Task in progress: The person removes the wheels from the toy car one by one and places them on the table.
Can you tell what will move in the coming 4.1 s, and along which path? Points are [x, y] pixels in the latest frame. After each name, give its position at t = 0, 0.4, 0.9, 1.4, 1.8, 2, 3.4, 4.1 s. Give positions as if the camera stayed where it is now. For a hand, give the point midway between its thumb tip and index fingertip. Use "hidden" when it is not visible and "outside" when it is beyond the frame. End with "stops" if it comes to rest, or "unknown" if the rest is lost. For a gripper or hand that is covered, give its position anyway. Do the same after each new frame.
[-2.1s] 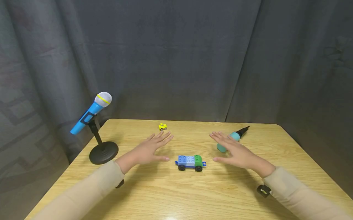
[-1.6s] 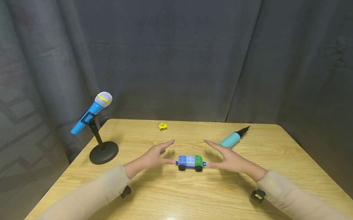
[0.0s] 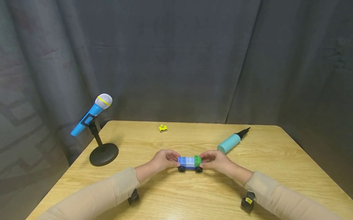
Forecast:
blue and green toy block car: [190, 163] [189, 158] [184, 154] [182, 155] [180, 150] [179, 148] [177, 145] [173, 144]
black toy wheel: [199, 170] [198, 164] [193, 160] [193, 159] [190, 148] [188, 145] [184, 141] [183, 140]
black toy wheel: [181, 169] [180, 165] [175, 163] [175, 166] [175, 161] [174, 159] [172, 157] [169, 155]
left hand: [182, 162] [184, 157] [188, 156] [187, 158] [185, 150] [183, 147] [180, 145] [177, 144]
right hand: [202, 163] [200, 156] [195, 152] [193, 151] [194, 140] [195, 142] [185, 147] [184, 146]

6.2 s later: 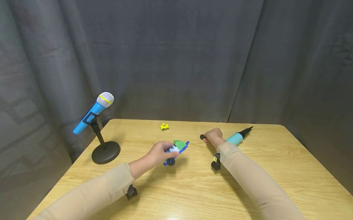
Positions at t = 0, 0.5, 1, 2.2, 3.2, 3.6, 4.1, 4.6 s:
blue and green toy block car: [176, 150] [175, 149] [176, 146] [180, 144] [180, 143] [178, 144] [175, 145] [175, 146]
black toy wheel: [171, 162] [170, 160] [173, 157] [176, 154] [176, 155] [181, 157] [188, 146] [194, 133]
left hand: [179, 151] [177, 149] [178, 145] [181, 143] [181, 143] [179, 143] stops
right hand: [210, 135] [208, 133] [200, 135] [178, 162] [179, 163] [185, 160] [192, 146] [198, 133]

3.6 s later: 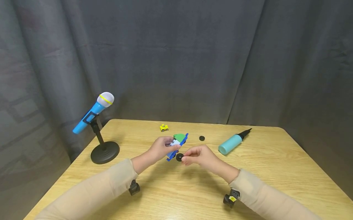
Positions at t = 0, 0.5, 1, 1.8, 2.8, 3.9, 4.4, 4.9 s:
black toy wheel: [180, 157] [187, 147] [193, 134] [193, 137] stops
right hand: [184, 160] [191, 147] [198, 134] [198, 135] [200, 134] [187, 149] [187, 139] [191, 136]

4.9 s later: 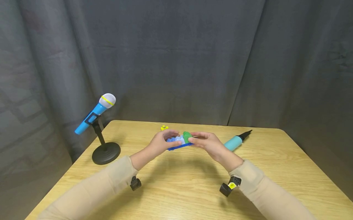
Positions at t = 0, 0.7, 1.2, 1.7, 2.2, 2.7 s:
blue and green toy block car: [181, 141] [182, 130] [180, 134] [182, 138] [183, 146] [180, 144]
black toy wheel: hidden hidden [182, 127] [190, 135] [194, 147] [191, 145]
black toy wheel: hidden hidden [188, 143] [182, 148] [179, 157] [174, 154]
left hand: [182, 138] [184, 137] [181, 137] [180, 138] [180, 146] [182, 144]
right hand: [192, 137] [192, 134] [186, 144] [196, 130] [194, 139] [191, 137]

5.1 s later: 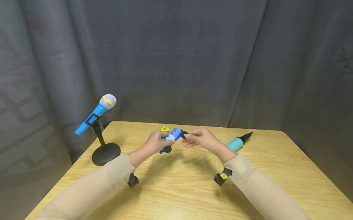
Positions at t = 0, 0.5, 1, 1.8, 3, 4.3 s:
right hand: [186, 139] [190, 134] [190, 135] [190, 138] [176, 151] [171, 154]

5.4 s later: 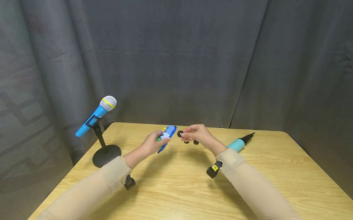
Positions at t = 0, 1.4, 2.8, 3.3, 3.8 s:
blue and green toy block car: [167, 137] [165, 138] [170, 141] [171, 139] [174, 148]
black toy wheel: [180, 134] [176, 140] hidden hidden [176, 140]
left hand: [169, 136] [168, 138] [173, 142] [167, 138] [167, 148]
right hand: [184, 136] [182, 138] [178, 136] [181, 136] [184, 147]

